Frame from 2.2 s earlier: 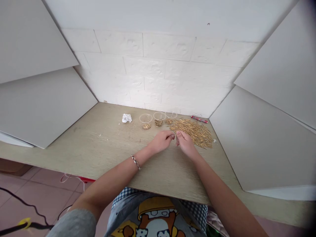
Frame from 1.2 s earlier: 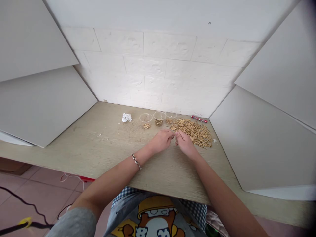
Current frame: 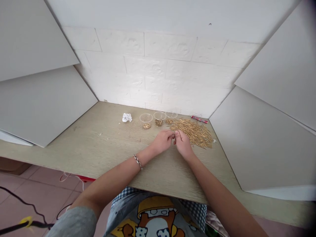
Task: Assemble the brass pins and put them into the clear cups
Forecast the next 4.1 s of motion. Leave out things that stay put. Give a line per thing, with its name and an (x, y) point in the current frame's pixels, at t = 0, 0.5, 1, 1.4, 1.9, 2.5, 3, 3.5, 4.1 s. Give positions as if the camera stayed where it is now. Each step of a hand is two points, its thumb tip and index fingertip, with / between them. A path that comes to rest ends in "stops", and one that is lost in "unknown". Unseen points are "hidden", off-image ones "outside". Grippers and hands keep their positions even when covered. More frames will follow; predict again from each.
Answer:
left hand: (172, 136)/(174, 141) (173, 136)/(174, 140) (173, 136)/(175, 140) (173, 136)/(174, 140) (173, 136)/(173, 140) (173, 136)/(175, 140) (170, 128)/(172, 132) stops

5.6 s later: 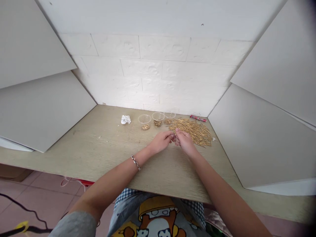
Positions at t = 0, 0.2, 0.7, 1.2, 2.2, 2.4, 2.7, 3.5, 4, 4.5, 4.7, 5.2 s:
right hand: (176, 128)/(179, 139) (176, 128)/(180, 138) (176, 129)/(179, 139) (176, 128)/(179, 138) (175, 129)/(178, 140) (175, 130)/(177, 140) stops

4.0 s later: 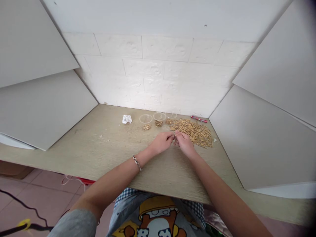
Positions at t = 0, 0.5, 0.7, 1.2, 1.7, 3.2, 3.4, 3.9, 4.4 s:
left hand: (173, 137)/(174, 143) (172, 138)/(173, 144) (172, 138)/(174, 142) (172, 137)/(173, 141) (172, 137)/(175, 141) (173, 139)/(173, 143) (172, 139)/(174, 142) (176, 136)/(177, 141) (174, 131)/(175, 136)
right hand: (176, 130)/(177, 140) (174, 132)/(175, 141) (175, 131)/(174, 141) (177, 131)/(177, 140) (177, 130)/(178, 139) (175, 132)/(176, 142) (175, 133)/(175, 142) (178, 131)/(176, 140) (177, 133)/(175, 132)

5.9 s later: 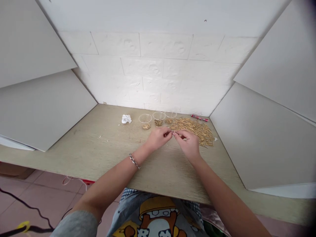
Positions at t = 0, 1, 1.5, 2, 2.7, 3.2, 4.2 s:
right hand: (175, 134)/(173, 134) (174, 136)/(172, 138) (173, 137)/(171, 140) (173, 138)/(171, 140) (172, 137)/(171, 140) (172, 137)/(171, 140) (175, 138)/(174, 140)

